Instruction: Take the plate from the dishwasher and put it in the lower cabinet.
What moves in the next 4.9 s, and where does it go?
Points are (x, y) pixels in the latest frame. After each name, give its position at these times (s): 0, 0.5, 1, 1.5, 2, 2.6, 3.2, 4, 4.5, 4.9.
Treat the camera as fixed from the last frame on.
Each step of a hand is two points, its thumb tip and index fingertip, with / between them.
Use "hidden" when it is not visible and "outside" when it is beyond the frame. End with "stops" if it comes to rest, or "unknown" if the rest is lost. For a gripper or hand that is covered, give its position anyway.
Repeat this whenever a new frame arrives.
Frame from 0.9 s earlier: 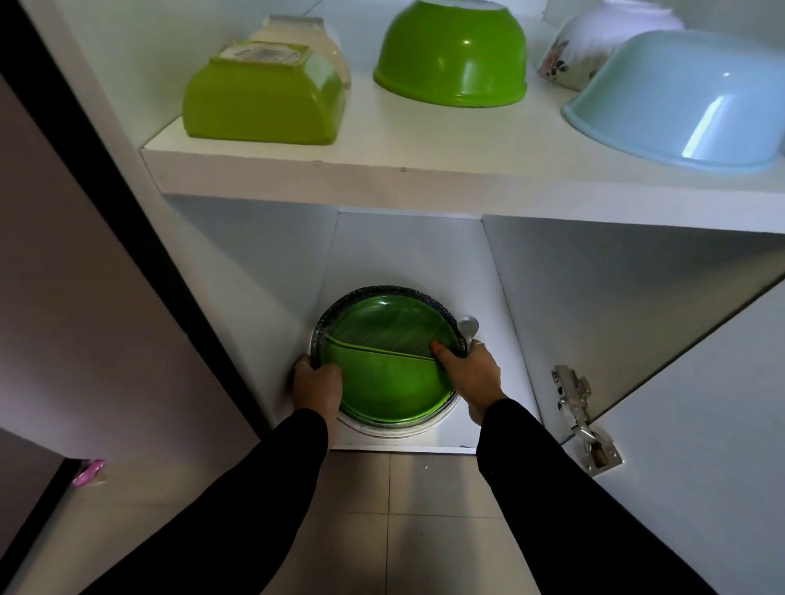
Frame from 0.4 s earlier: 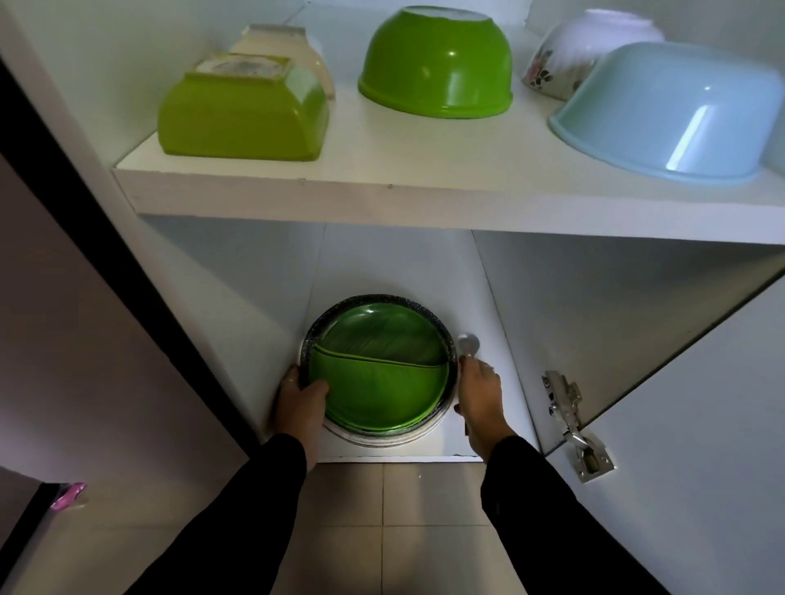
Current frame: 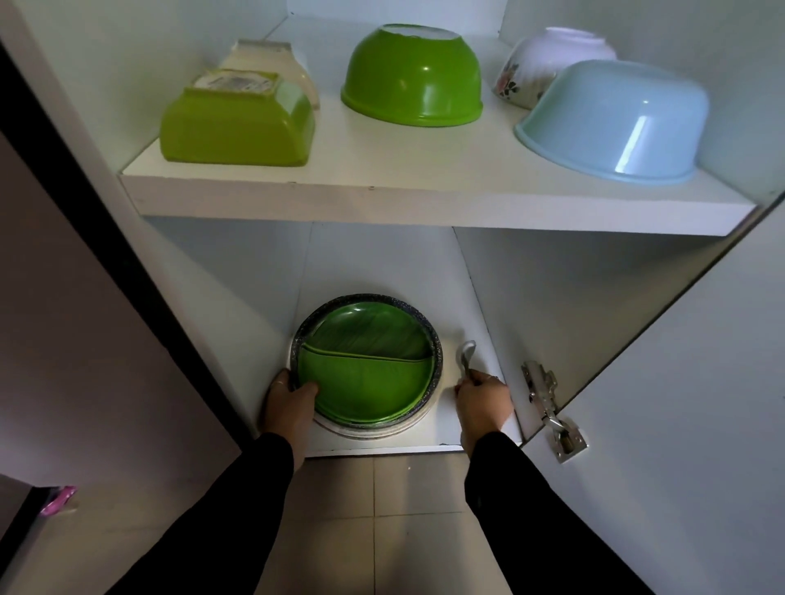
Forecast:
metal spoon: (467, 368) (461, 368) (459, 366) (483, 378) (483, 378) (483, 378) hidden hidden hidden hidden
cabinet door: (687, 429) (687, 429) (687, 429) (687, 429) (687, 429) (738, 435) (526, 321) (534, 293) (532, 321) (469, 295)
left hand: (314, 388)/(318, 378) (324, 387)/(322, 387) (330, 416)/(319, 431) unknown
right hand: (463, 385)/(455, 375) (460, 379)/(455, 376) (454, 357)/(456, 367) outside/(613, 493) unknown

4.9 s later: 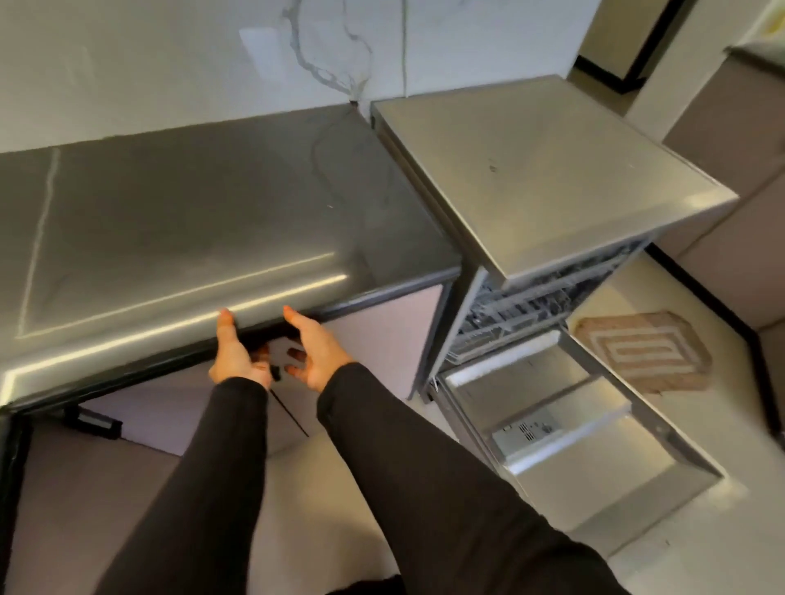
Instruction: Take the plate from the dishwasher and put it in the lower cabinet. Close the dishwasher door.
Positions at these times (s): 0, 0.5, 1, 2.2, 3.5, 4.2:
cabinet door: (365, 356) (313, 350) stops
silver dishwasher door: (574, 442) (574, 442) (574, 442) (611, 445) (577, 301) (568, 298)
left hand: (232, 308)/(237, 327) (329, 370)/(344, 380) (621, 583)/(620, 580) (585, 553)/(576, 553) (567, 255)/(551, 279) (567, 246)/(542, 278)
right hand: (281, 310)/(281, 323) (500, 441)/(497, 447) (718, 571)/(707, 571) (719, 485)/(688, 500) (648, 230)/(618, 253) (626, 232)/(604, 242)

